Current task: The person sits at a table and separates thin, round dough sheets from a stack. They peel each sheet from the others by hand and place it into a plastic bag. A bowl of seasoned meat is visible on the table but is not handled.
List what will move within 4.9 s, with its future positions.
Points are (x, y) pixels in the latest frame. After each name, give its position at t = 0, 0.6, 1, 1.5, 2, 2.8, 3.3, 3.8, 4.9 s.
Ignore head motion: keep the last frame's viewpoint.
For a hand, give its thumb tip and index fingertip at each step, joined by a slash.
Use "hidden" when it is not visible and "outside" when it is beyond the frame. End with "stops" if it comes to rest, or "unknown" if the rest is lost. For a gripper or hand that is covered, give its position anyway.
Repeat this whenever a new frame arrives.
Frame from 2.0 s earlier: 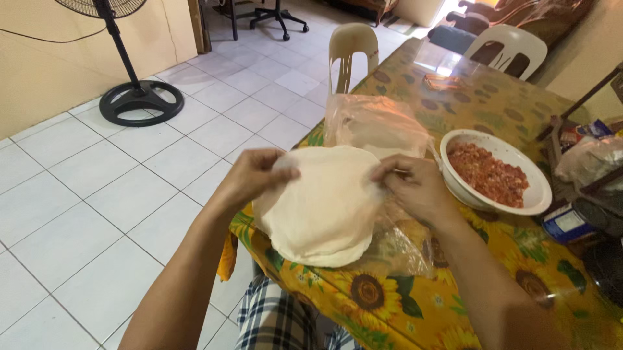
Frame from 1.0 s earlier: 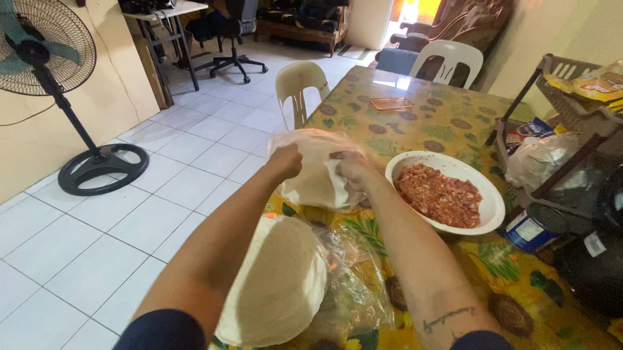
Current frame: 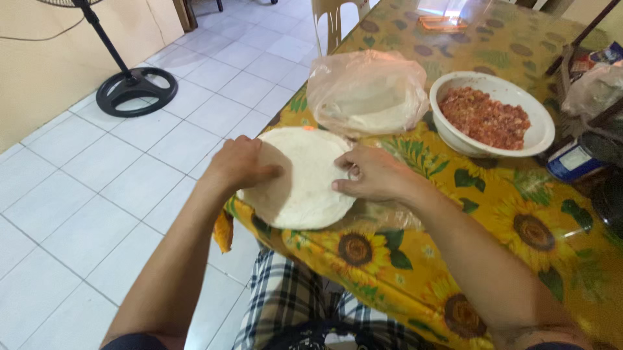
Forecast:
thin round dough sheet: (300, 177) (293, 189) (277, 198) (278, 207) (297, 207) (292, 226) (303, 225) (305, 235) (310, 235)
left hand: (277, 169)/(261, 146) (272, 143)/(272, 143) (229, 161)/(232, 162) (238, 169)/(242, 173) (286, 201)/(285, 171) (275, 165)/(287, 161) (313, 177)/(318, 171) (308, 180)/(310, 181) (331, 213)/(315, 214)
right hand: (338, 189)/(342, 163) (329, 189)/(340, 145) (323, 217)/(315, 202) (335, 218)/(319, 190) (330, 173)/(325, 162) (330, 186)/(310, 181) (335, 183)/(331, 188) (331, 189)/(329, 192) (336, 200)/(332, 189)

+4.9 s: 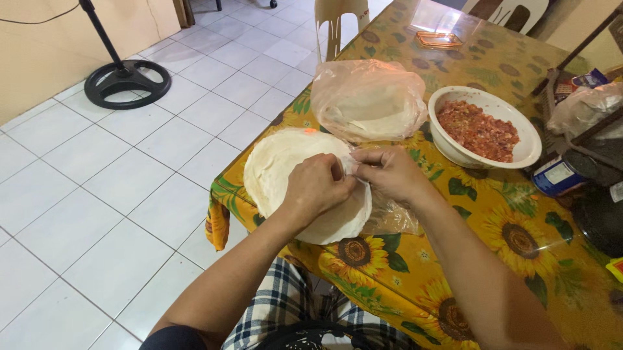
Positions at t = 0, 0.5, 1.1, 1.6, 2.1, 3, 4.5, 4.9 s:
left hand: (351, 180)/(334, 182) (350, 170)/(338, 178) (346, 174)/(333, 169) (342, 173)/(337, 175) (341, 172)/(332, 174) (335, 170)/(325, 176) (330, 167)/(323, 173) (328, 167)/(318, 171)
right hand: (355, 169)/(351, 158) (350, 168)/(349, 156) (353, 175)/(352, 156) (355, 180)/(348, 166) (351, 177)/(346, 166) (348, 175)/(346, 160) (341, 168)/(339, 160) (337, 165)/(334, 158)

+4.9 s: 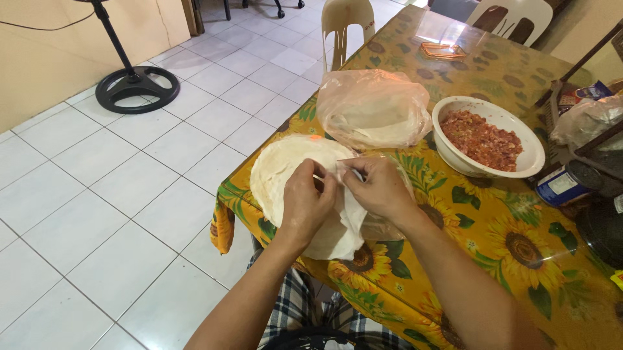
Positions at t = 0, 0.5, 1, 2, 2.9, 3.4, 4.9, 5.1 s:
left hand: (333, 172)/(323, 176) (326, 166)/(324, 171) (329, 167)/(322, 174) (332, 171)/(326, 177) (332, 174)/(332, 180) (339, 173)/(331, 182) (326, 179)/(322, 189) (330, 176)/(320, 190)
right hand: (342, 171)/(339, 163) (347, 171)/(344, 164) (335, 167)/(334, 164) (348, 164)/(346, 169) (339, 174)/(339, 170) (344, 175)/(341, 175) stops

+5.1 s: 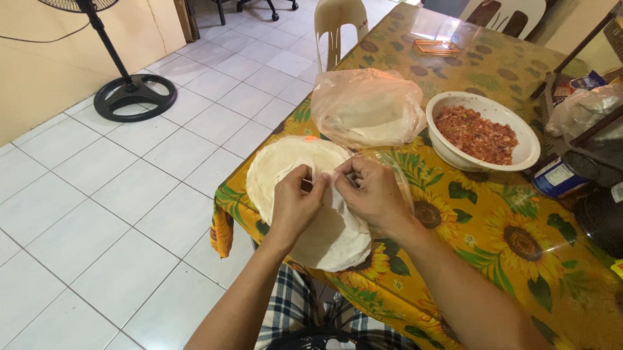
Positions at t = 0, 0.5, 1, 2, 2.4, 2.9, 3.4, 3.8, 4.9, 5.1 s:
thin round dough sheet: (326, 221) (327, 223) (327, 222) (327, 220) (323, 198) (326, 197) (325, 204) stops
left hand: (324, 176)/(315, 189) (328, 183)/(318, 191) (327, 186)/(318, 194) (322, 181)/(318, 193) (318, 143)/(314, 150) (340, 171)/(335, 165) (344, 169)/(342, 177) (338, 169)/(336, 179) (327, 172)/(326, 167) (322, 176)/(315, 157)
right hand: (336, 176)/(340, 176) (328, 181)/(323, 170) (329, 177)/(329, 174) (336, 174)/(337, 176) (335, 151)/(326, 158) (352, 175)/(347, 177) (353, 172)/(347, 180) (356, 175)/(354, 185) (337, 179)/(339, 170) (334, 180)/(339, 167)

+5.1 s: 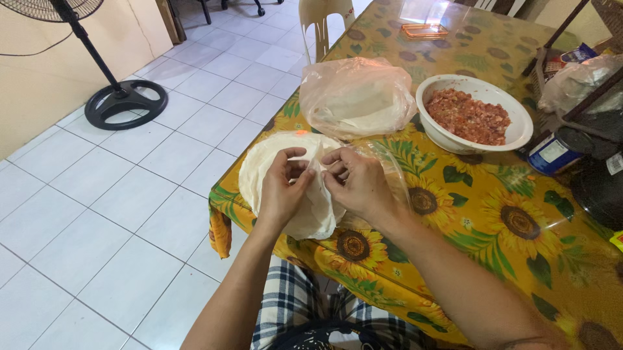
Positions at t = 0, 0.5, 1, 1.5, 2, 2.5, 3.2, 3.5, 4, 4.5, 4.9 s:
left hand: (312, 172)/(304, 153) (309, 174)/(303, 153) (312, 174)/(307, 160) (316, 176)/(316, 163) (309, 172)/(308, 163) (308, 171)/(310, 157) (309, 171)/(306, 162) (306, 165)/(307, 160) (309, 163)/(312, 167) (294, 152)/(295, 160) (304, 154)/(296, 155)
right hand: (324, 175)/(328, 162) (318, 173)/(318, 161) (320, 175)/(321, 164) (325, 171)/(328, 166) (328, 168)/(330, 168) (323, 170)/(327, 160) (321, 160)/(320, 153) (323, 161)/(323, 158) (317, 157)/(317, 156) (324, 150)/(319, 157) (319, 155)/(315, 160)

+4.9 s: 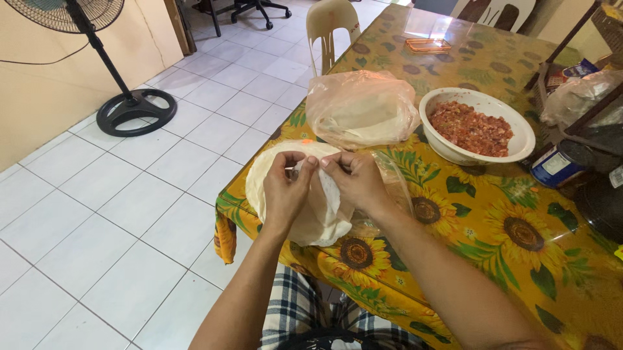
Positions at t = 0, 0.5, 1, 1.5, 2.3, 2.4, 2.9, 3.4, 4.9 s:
right hand: (324, 161)/(321, 165) (319, 166)/(319, 155) (321, 157)/(321, 156) (324, 157)/(326, 157) (320, 156)/(321, 151) (320, 157)/(320, 151) (329, 153)/(327, 156) (317, 165)/(319, 152) (315, 160)/(313, 153)

